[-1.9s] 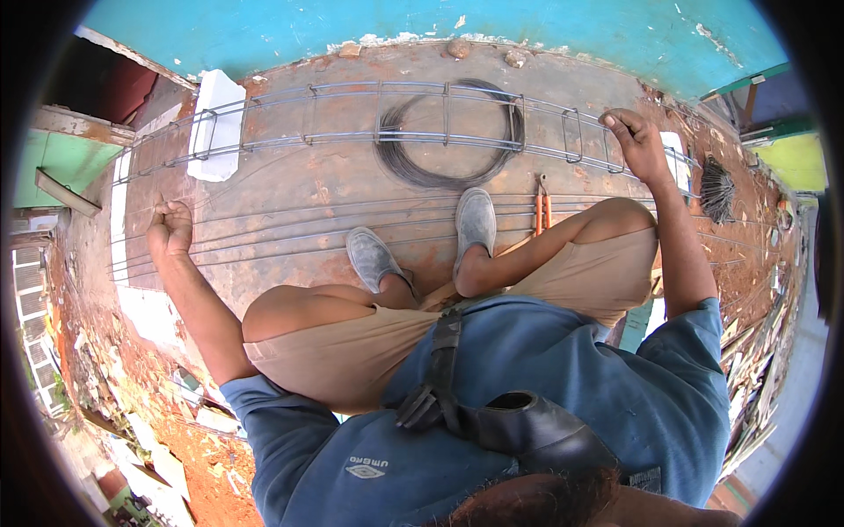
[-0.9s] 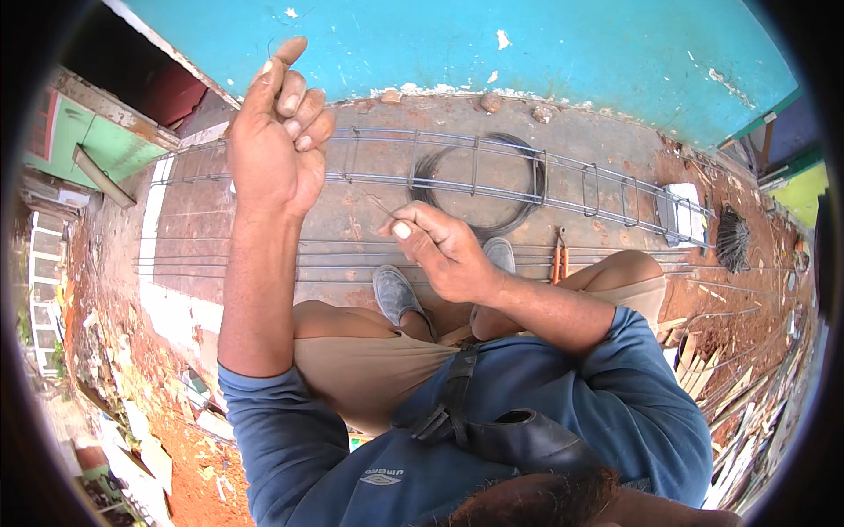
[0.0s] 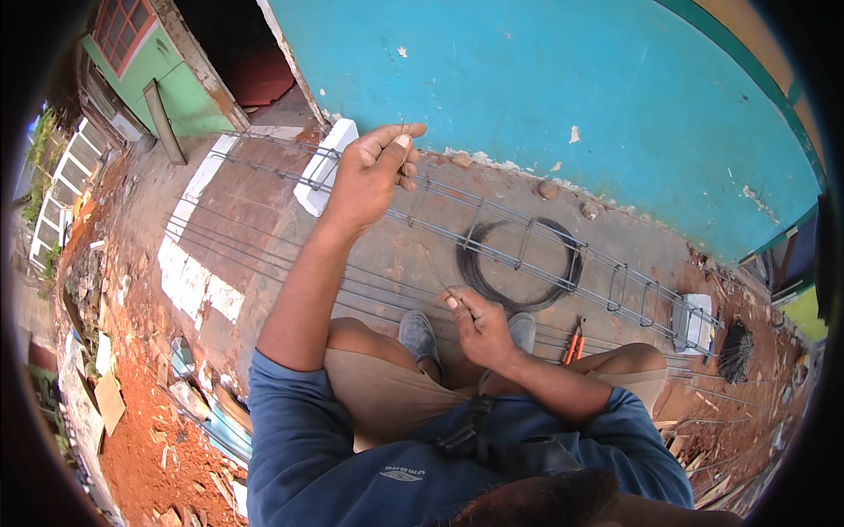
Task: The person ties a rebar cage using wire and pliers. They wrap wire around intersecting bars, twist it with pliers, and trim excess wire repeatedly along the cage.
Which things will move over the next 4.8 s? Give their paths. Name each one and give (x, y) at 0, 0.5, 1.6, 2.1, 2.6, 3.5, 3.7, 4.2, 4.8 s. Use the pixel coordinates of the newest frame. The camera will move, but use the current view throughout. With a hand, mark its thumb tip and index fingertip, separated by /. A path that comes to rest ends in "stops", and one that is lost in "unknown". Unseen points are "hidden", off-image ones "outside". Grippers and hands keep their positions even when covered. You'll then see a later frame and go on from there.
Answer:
thin strand of tie wire: (425, 250) (425, 266) (511, 224) (513, 232) (509, 244) (486, 226) (462, 252) (464, 262) (461, 249)
left hand: (410, 138)/(420, 131) (389, 131)/(406, 126) (504, 225)/(505, 223) (507, 231)/(508, 233) (504, 235)/(504, 245) (482, 208)/(478, 215) (464, 233)/(455, 240) (474, 238)/(451, 242) (464, 236)/(457, 238)
right hand: (451, 301)/(443, 298) (450, 310)/(439, 319) (528, 228)/(524, 201) (525, 234)/(519, 220) (522, 245)/(512, 230) (498, 244)/(488, 244) (471, 276)/(463, 277) (460, 285)/(456, 286) (461, 263)/(458, 263)

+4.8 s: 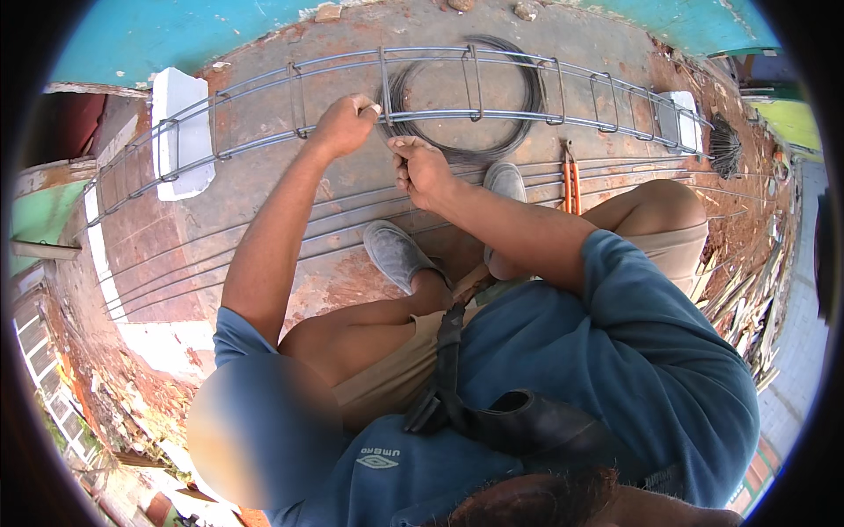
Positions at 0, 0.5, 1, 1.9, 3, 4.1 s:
thin strand of tie wire: (386, 126) (387, 122) (392, 111) (392, 119) (388, 116) (373, 196)
left hand: (381, 109)/(372, 113) (386, 106)/(380, 113) (388, 109)/(376, 112) (389, 117)/(378, 118) (388, 126)/(381, 118) (380, 124)/(388, 116)
right hand: (395, 144)/(393, 146) (389, 138)/(386, 143) (402, 104)/(407, 110) (405, 148)/(404, 131) (396, 108)/(399, 111) (382, 277)/(385, 287)

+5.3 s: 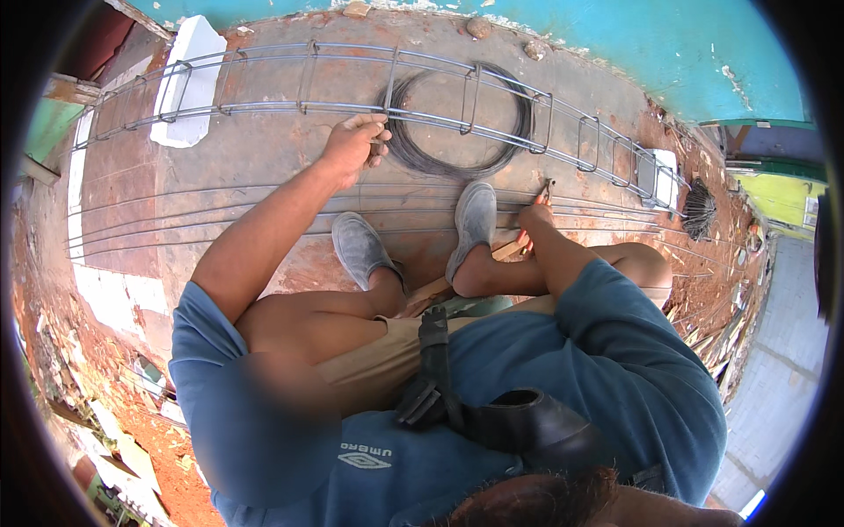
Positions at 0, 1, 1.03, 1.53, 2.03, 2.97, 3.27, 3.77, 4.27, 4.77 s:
orange-handled pliers: (538, 211) (414, 161) (413, 161) (417, 141) (415, 136) (401, 169) (396, 177) (391, 177) (398, 174) (407, 186)
left hand: (380, 125)/(386, 121) (371, 131)/(374, 123) (371, 131)/(374, 123) (372, 130)/(378, 131) (372, 129)/(378, 131) (404, 130)/(402, 142) (395, 125)/(398, 134) (392, 129)/(389, 145) (395, 126)/(397, 138) (404, 142)/(398, 157)
right hand: (528, 211)/(543, 215) (416, 174)/(413, 147) (416, 174)/(413, 147) (435, 156)/(420, 128) (437, 152)/(423, 119) (398, 182)/(404, 201) (398, 175)/(388, 207) (380, 187)/(381, 209) (393, 197)/(401, 200) (400, 209)/(404, 227)

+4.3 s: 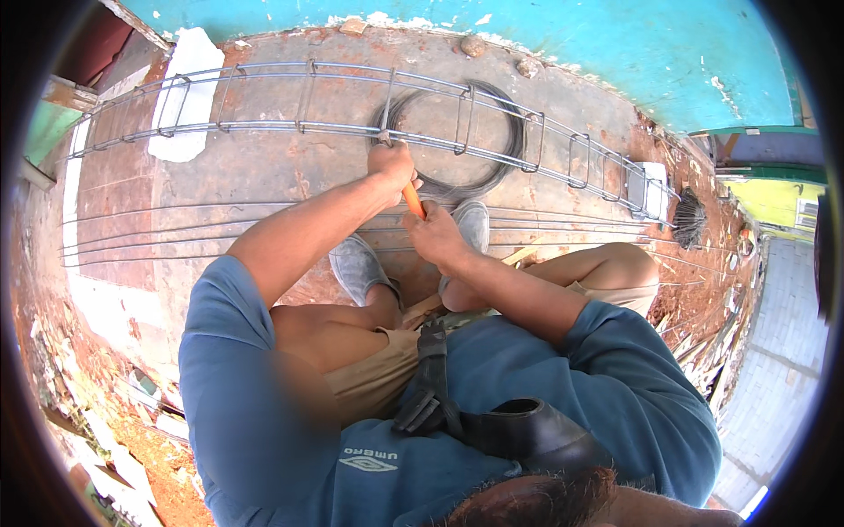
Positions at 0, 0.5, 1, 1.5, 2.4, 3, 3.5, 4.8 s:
orange-handled pliers: (407, 191) (414, 202) (423, 231) (410, 239) stops
thin strand of tie wire: (384, 136) (391, 151) (397, 196) (456, 180) (589, 188) (633, 225) (643, 176) (465, 120)
left hand: (407, 143)/(409, 155) (415, 159)/(408, 173) (394, 192)/(376, 223) (460, 193)/(445, 215) (597, 200)/(584, 168) (632, 227)/(628, 202) (642, 155)/(615, 143) (398, 47)/(397, 62)
right hand: (401, 214)/(408, 216) (406, 225)/(409, 243) (427, 244)/(431, 235) (471, 179)/(446, 175) (600, 183)/(576, 179) (644, 238)/(619, 247) (660, 203)/(624, 221) (538, 208)/(530, 168)

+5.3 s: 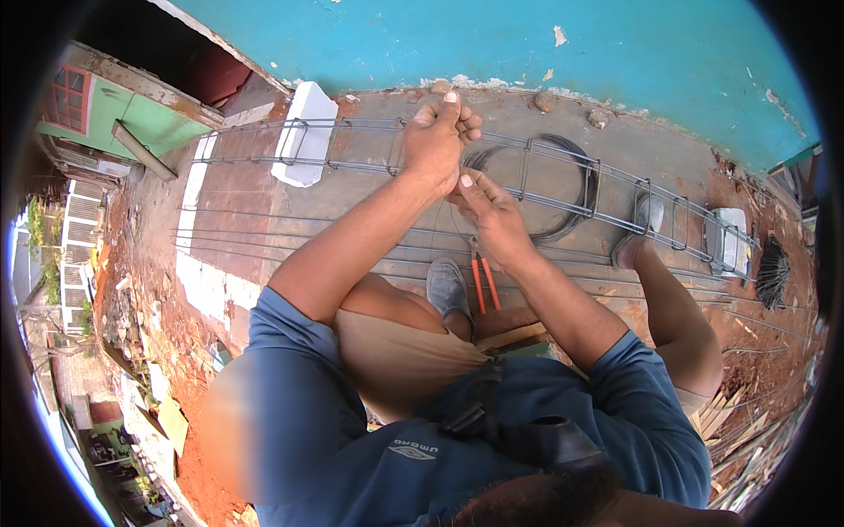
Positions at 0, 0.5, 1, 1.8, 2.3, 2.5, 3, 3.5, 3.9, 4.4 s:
thin strand of tie wire: (459, 145) (448, 146) (448, 141) (459, 132) (476, 131) (472, 133) stops
left hand: (454, 95)/(461, 107) (440, 105)/(442, 117) (447, 102)/(437, 104) (462, 126)/(462, 127) (467, 126)/(465, 129) (465, 129)/(460, 131) (461, 128)/(460, 131) (470, 128)/(463, 130) stops
right hand: (470, 175)/(452, 177) (464, 179)/(454, 185) (455, 170)/(449, 173) (450, 133)/(446, 140) (492, 132)/(501, 132) (486, 134)/(490, 133) (472, 146)/(475, 146) (472, 158)/(472, 145) (476, 131)/(480, 138) (472, 147)/(471, 149)

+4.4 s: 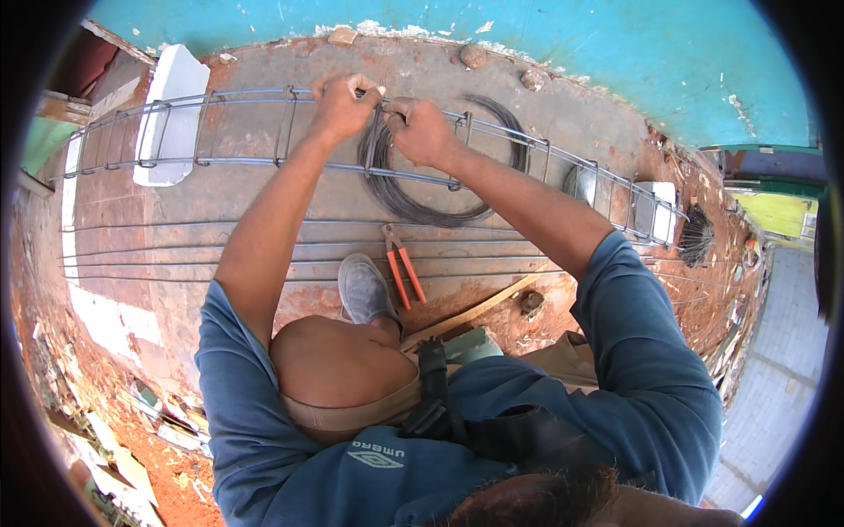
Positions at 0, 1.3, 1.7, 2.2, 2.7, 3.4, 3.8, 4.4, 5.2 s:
thin strand of tie wire: (384, 104) (392, 114) (421, 107) (451, 98) (399, 110) (394, 129) (379, 69) (371, 31) (385, 87)
right hand: (390, 120)/(387, 122) (407, 145)/(402, 133) (468, 152)/(480, 136) (521, 95)/(516, 97) (410, 138)/(408, 114) (406, 156)/(406, 156) (395, 50)/(373, 71) (403, 23)/(379, 12) (396, 88)/(398, 89)

